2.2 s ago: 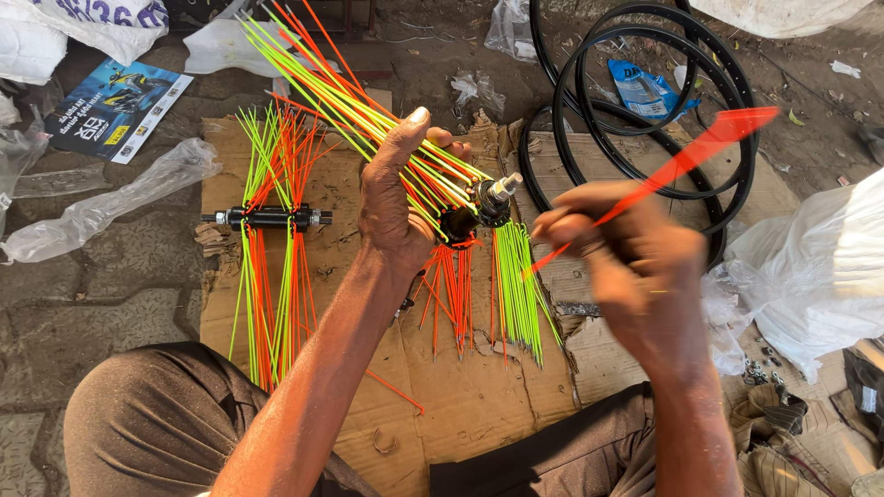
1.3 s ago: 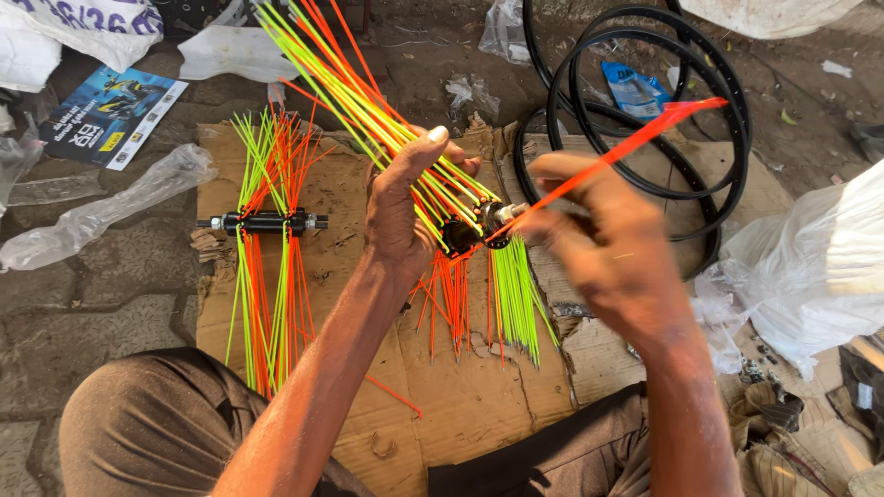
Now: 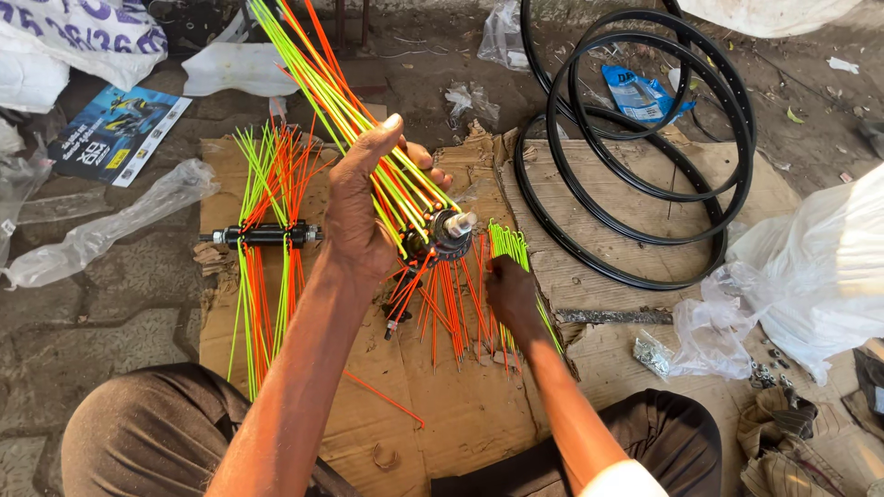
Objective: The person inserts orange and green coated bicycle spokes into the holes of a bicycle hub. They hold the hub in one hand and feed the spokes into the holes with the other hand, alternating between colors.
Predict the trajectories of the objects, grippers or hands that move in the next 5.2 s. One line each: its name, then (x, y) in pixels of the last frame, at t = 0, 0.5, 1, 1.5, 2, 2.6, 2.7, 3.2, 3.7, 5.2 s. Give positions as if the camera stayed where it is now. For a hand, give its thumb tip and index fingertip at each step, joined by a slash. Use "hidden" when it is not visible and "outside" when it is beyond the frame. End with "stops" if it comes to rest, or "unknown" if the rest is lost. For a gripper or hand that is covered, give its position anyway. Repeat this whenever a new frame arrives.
black bicycle hub with orange and green spokes: (430, 231) (426, 227) (427, 223) (423, 228) (430, 236) (435, 236) (435, 235) (436, 231) (439, 235) (438, 196)
bunch of orange spokes: (481, 294) (509, 252) (540, 290) (676, 188) (646, 178) hidden (671, 154) (661, 167) (638, 161) (506, 326)
left hand: (388, 122)/(395, 140) (390, 122)/(394, 140) (379, 123)/(386, 139) (379, 123)/(381, 137) (393, 130)/(398, 147) (397, 132)/(403, 149) (393, 130)/(397, 145) (393, 129)/(399, 145) (401, 134)/(406, 149) (426, 66)/(425, 83)
right hand: (487, 272)/(489, 264) (506, 263)/(507, 250) (517, 283)/(514, 272) (666, 158)/(691, 127) (631, 151)/(648, 124) (587, 180)/(587, 165) (636, 148)/(647, 136) (653, 141)/(668, 128) (608, 143)/(622, 130) (513, 308)/(447, 305)

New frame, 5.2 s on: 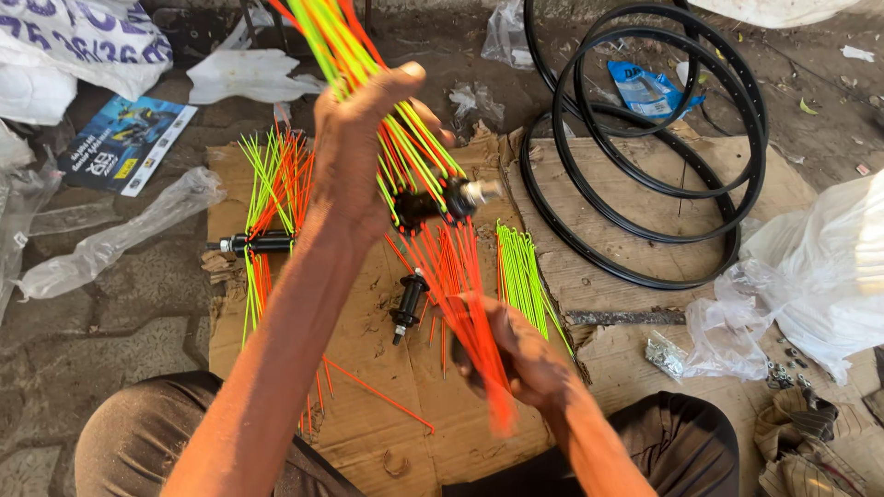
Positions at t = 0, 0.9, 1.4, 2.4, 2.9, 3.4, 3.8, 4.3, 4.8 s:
black bicycle hub with orange and green spokes: (428, 199) (402, 205) (412, 215) (430, 230) (428, 231) (430, 233) (432, 238) (432, 229) (432, 228)
bunch of orange spokes: (464, 318) (487, 313) (479, 305) (504, 354) (501, 359) (498, 364) (496, 370) (507, 349) (515, 352)
bunch of neon green spokes: (524, 283) (524, 283) (554, 303) (574, 279) (638, 189) (609, 180) (583, 174) (618, 170) (576, 178)
left hand: (411, 74)/(413, 90) (354, 89)/(355, 97) (374, 97)/(374, 89) (395, 116)/(410, 125) (394, 117)/(409, 128) (398, 120)/(416, 128) (403, 122)/(421, 134) (386, 119)/(405, 127) (386, 119)/(398, 130)
right hand: (507, 308)/(444, 306) (540, 293)/(544, 286) (545, 278)/(548, 272) (558, 271)/(558, 261) (660, 158)/(687, 129) (606, 157)/(624, 137) (596, 148)/(609, 128) (682, 135)/(692, 103) (604, 151)/(639, 128)

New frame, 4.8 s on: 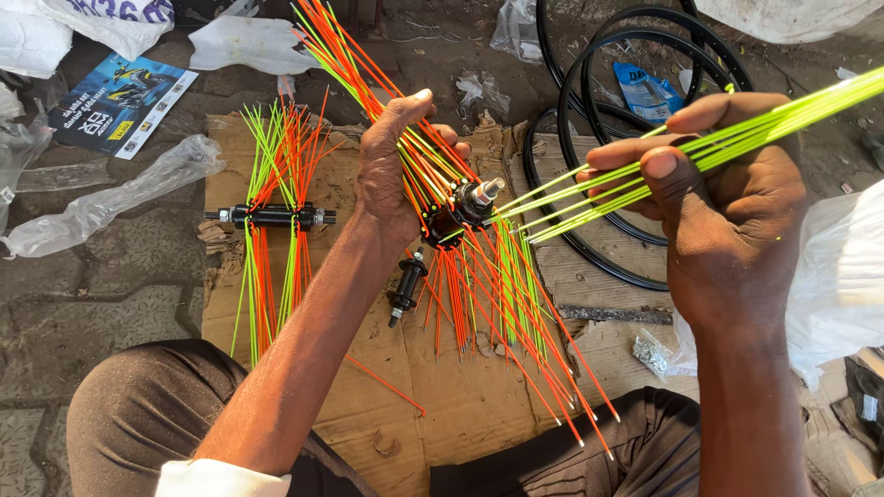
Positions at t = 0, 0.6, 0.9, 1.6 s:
left hand: (419, 95)/(428, 108) (421, 97)/(430, 116) (426, 101)/(438, 122) (434, 111)/(439, 126)
right hand: (657, 141)/(691, 122) (663, 147)/(676, 139) (652, 140)/(658, 142) (636, 149)/(653, 147)

